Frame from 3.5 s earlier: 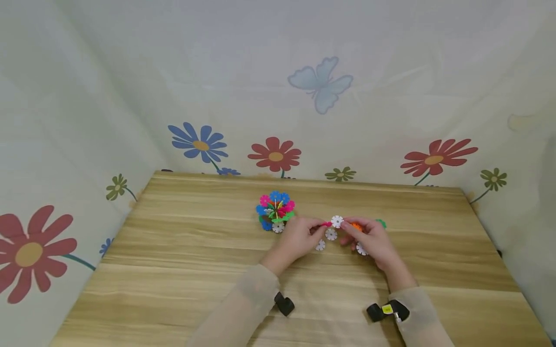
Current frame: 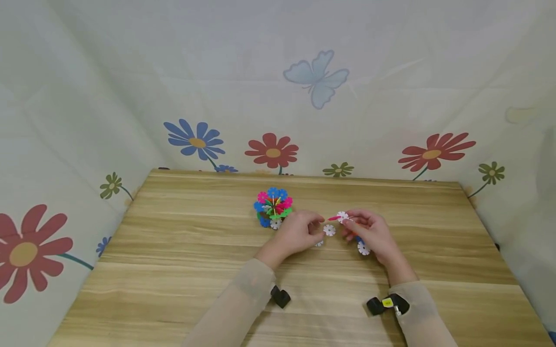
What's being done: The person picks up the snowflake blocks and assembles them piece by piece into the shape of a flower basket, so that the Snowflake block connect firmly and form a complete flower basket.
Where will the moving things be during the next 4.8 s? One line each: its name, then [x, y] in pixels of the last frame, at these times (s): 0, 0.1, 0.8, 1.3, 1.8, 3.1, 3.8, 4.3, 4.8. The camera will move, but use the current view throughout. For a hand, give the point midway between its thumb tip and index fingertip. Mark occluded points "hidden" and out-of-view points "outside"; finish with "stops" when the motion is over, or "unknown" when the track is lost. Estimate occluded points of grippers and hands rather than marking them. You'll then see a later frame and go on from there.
white snowflake block: [319, 242] [317, 237] [322, 225] [326, 224] [325, 222] [328, 225] [329, 223] [334, 220] [333, 218]

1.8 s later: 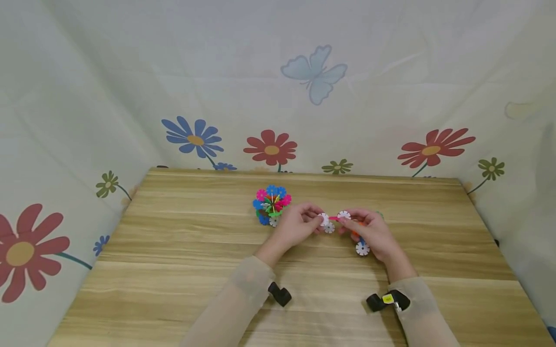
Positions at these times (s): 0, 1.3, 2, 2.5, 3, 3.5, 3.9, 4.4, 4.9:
white snowflake block: [324, 220] [327, 222] [328, 221] [334, 218] [332, 215] [333, 221] [337, 224] [340, 221] [338, 220]
left hand: [315, 215] [317, 219] [319, 217] [319, 226] [314, 225] [319, 220] stops

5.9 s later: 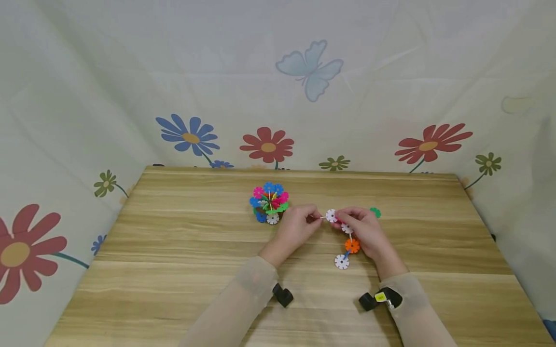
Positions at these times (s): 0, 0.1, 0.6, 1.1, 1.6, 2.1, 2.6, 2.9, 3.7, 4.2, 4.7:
curved chain of snowflake blocks: [350, 238] [350, 238] [349, 239] [351, 241] [355, 244] [406, 246] [418, 244] [391, 241] [348, 238] stops
pink snowflake block: [337, 225] [337, 225] [335, 226] [339, 228] [345, 230] [398, 230] [407, 228] [378, 226] hidden hidden hidden
white snowflake block: [331, 216] [331, 216] [329, 218] [333, 219] [338, 221] [391, 222] [400, 219] [371, 219] [332, 216] stops
white snowflake block: [322, 218] [322, 218] [322, 220] [324, 220] [329, 222] [380, 220] [389, 219] [361, 220] [324, 218] stops
green snowflake block: [375, 212] [375, 212] [375, 212] [375, 212] [375, 212] [375, 212] [367, 222] [340, 226] [315, 219] stops
left hand: [313, 218] [314, 218] [315, 221] [317, 219] [322, 221] [350, 213] [356, 224] [331, 223] [306, 216] stops
right hand: [326, 213] [325, 213] [324, 216] [329, 215] [334, 218] [382, 217] [390, 215] [363, 213] [323, 212] stops

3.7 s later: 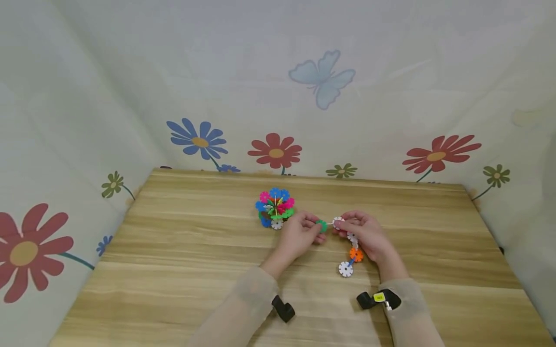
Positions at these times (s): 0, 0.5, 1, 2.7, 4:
curved chain of snowflake blocks: [354, 246] [357, 245] [356, 244] [354, 244] [299, 185]
pink snowflake block: hidden hidden hidden [342, 234] [285, 184]
white snowflake block: [338, 223] [339, 222] [338, 221] [332, 230] [274, 187]
white snowflake block: [330, 225] [330, 225] [330, 224] [324, 233] [272, 195]
green snowflake block: [322, 226] [321, 228] [321, 227] [319, 239] [268, 200]
left hand: [312, 222] [311, 223] [311, 222] [309, 230] [263, 200]
right hand: [329, 219] [329, 217] [328, 217] [354, 230] [306, 206]

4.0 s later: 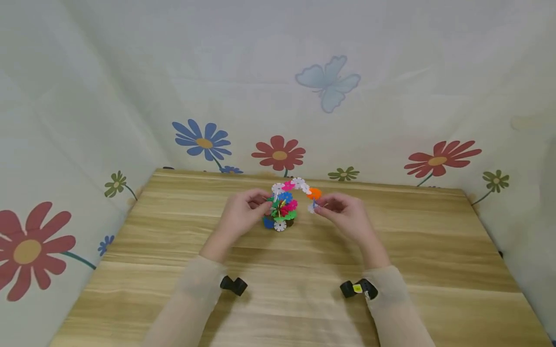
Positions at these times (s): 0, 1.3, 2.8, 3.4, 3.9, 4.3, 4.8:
curved chain of snowflake blocks: [302, 187] [285, 186] [308, 200] [313, 203] stops
pink snowflake block: [288, 186] [271, 188] [292, 201] [298, 205] stops
white snowflake block: [278, 189] [261, 191] [283, 202] [287, 207] stops
green snowflake block: [272, 201] [258, 202] [278, 209] [285, 215] stops
multicolored snowflake block basket: [281, 212] [279, 209] [299, 220] [304, 225] stops
left hand: [267, 201] [250, 202] [270, 210] [277, 215] stops
right hand: [309, 208] [295, 199] [314, 213] [319, 219] [318, 220] stops

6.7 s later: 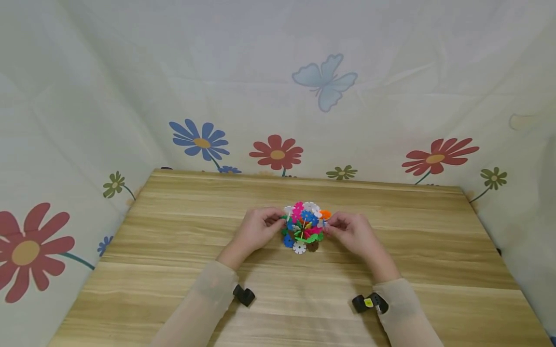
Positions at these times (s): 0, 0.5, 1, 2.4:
right hand: [316, 228] [317, 224] [306, 210] unknown

